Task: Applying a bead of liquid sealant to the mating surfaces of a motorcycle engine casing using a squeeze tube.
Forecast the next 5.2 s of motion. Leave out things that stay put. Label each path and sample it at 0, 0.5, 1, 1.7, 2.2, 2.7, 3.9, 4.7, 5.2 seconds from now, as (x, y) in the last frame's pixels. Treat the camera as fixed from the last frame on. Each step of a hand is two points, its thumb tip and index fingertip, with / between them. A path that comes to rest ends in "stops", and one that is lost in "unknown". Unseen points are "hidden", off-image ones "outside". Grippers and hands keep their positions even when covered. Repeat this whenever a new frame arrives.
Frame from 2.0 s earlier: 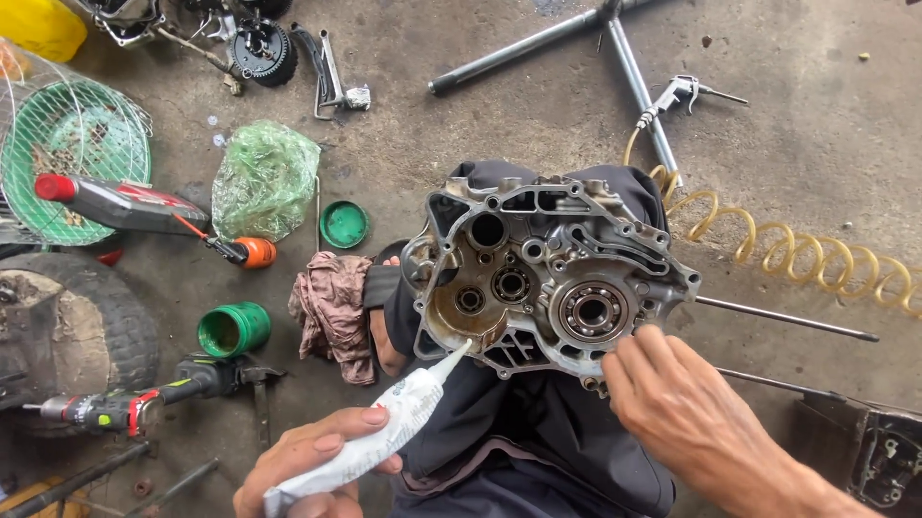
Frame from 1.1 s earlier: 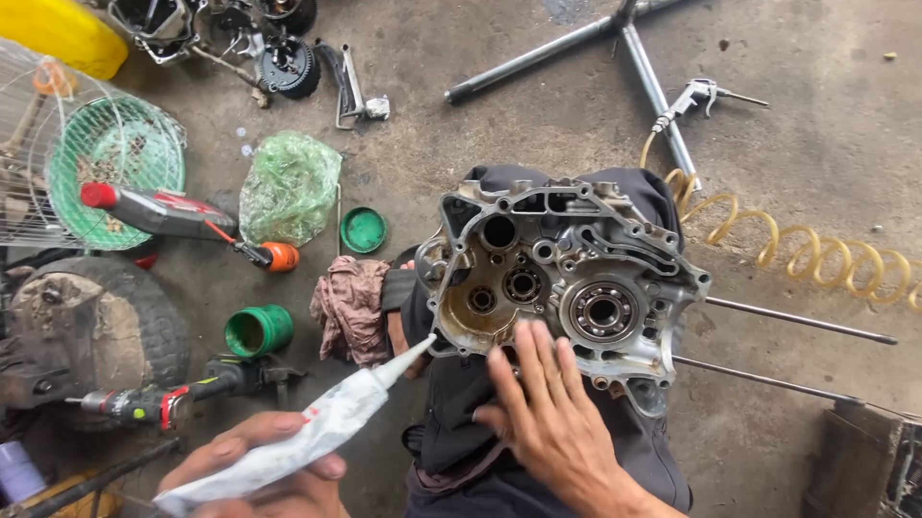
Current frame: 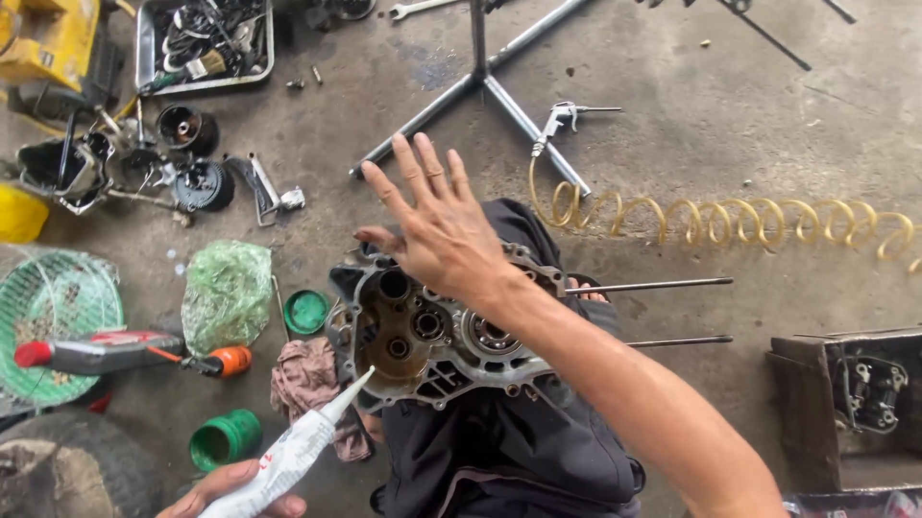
white sealant squeeze tube: hidden (239, 425) (380, 302) (565, 332) (568, 331) (566, 319) (545, 307) (513, 297) (523, 302)
right hand: (365, 237)/(366, 163) (474, 231)/(479, 169) (559, 186)/(528, 172) (710, 244)/(657, 212) (695, 251)/(651, 223) (688, 252)/(648, 224) (681, 254)/(646, 226) (676, 254)/(644, 230) (674, 255)/(644, 229)

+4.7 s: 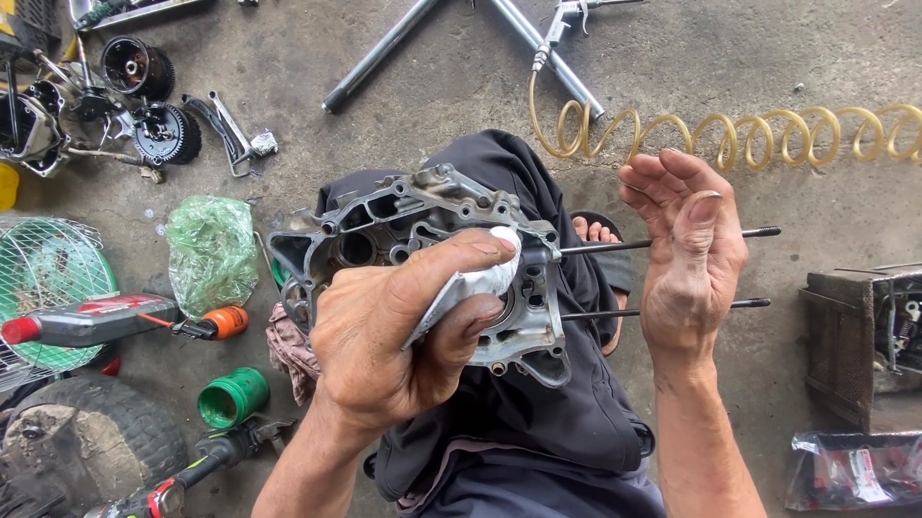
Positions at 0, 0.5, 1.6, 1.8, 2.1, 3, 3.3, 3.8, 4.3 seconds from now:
white sealant squeeze tube: (468, 283) (483, 288) (430, 271) (429, 271) (402, 267) (383, 257) (367, 259) (386, 271) (359, 261)
left hand: (483, 299)/(488, 247) (508, 305)/(503, 248) (436, 287)/(451, 239) (433, 287)/(447, 239) (400, 286)/(423, 237) (374, 277)/(398, 228) (354, 273)/(384, 231) (376, 294)/(393, 240) (347, 274)/(373, 236)

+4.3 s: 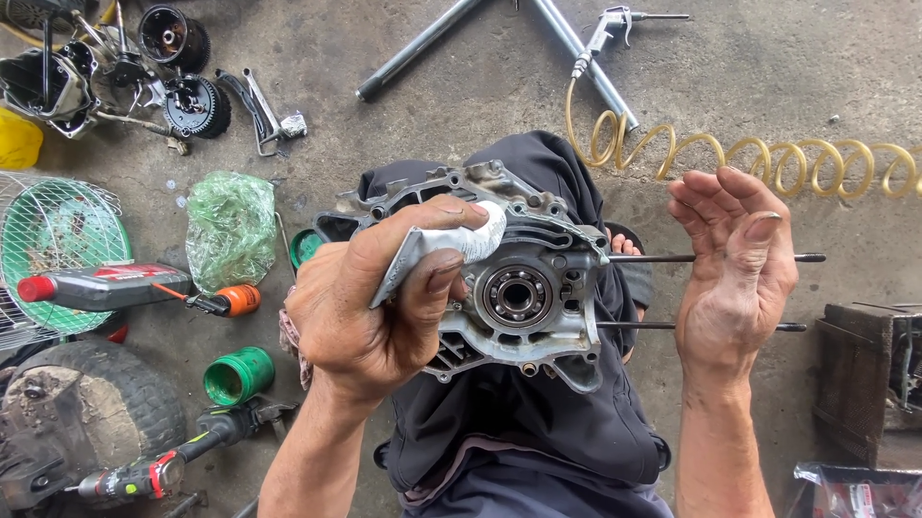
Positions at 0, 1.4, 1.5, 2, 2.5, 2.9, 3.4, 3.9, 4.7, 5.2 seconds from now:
white sealant squeeze tube: (444, 245) (380, 215) (376, 213) (352, 209) (370, 222) (353, 223) (322, 221) (293, 233) (268, 256) (283, 280)
left hand: (437, 256)/(455, 222) (373, 226)/(395, 195) (372, 222)/(394, 190) (348, 220)/(374, 187) (369, 235)/(386, 200) (349, 233)/(369, 201) (310, 230)/(338, 204) (275, 239)/(311, 214) (253, 263)/(287, 235) (272, 301)/(288, 255)
right hand: (768, 222)/(726, 181) (756, 222)/(717, 180) (757, 222)/(716, 180) (757, 221)/(716, 181) (755, 222)/(716, 182) (756, 221)/(716, 181) (752, 221)/(713, 181) (749, 223)/(712, 182) stops

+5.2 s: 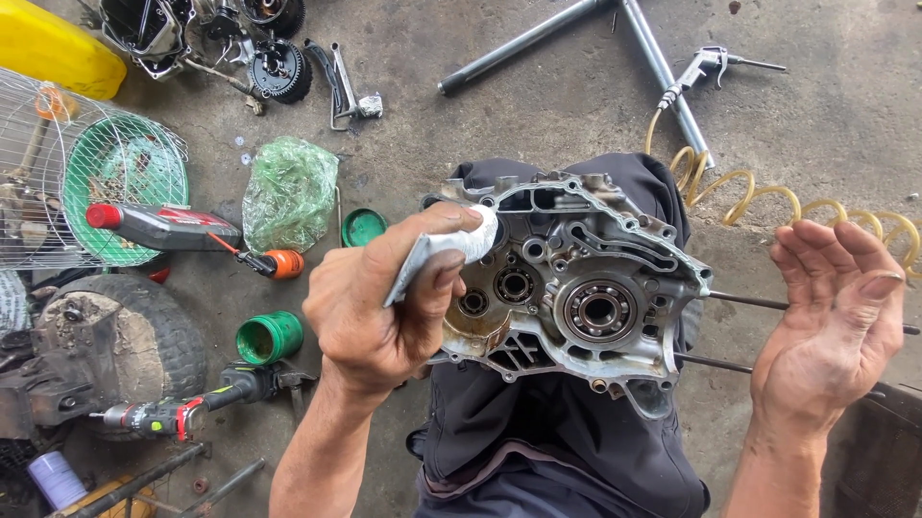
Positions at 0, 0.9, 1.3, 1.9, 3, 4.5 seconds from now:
white sealant squeeze tube: (447, 246) (402, 228) (407, 189) (394, 194) (374, 274) (370, 301)
left hand: (441, 264)/(448, 224) (386, 233)/(400, 230) (401, 181)/(421, 179) (386, 186)/(406, 186) (354, 277)/(385, 253) (348, 315)/(363, 290)
right hand: (891, 282)/(839, 231) (885, 280)/(837, 230) (885, 280)/(835, 231) (886, 283)/(836, 231) (858, 279)/(833, 229) (835, 283)/(808, 232)

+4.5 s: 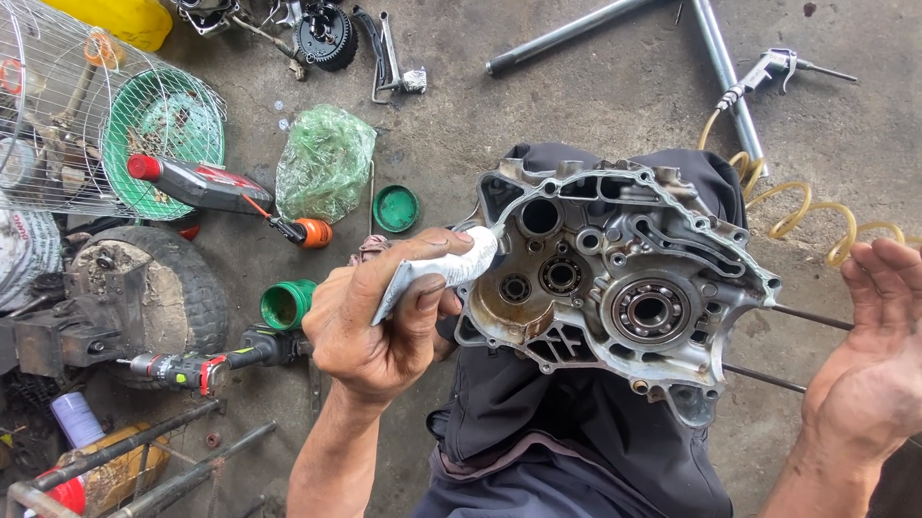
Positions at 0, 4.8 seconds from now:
white sealant squeeze tube: (439, 269) (400, 374)
left hand: (420, 281)/(431, 258) (378, 412)/(392, 372)

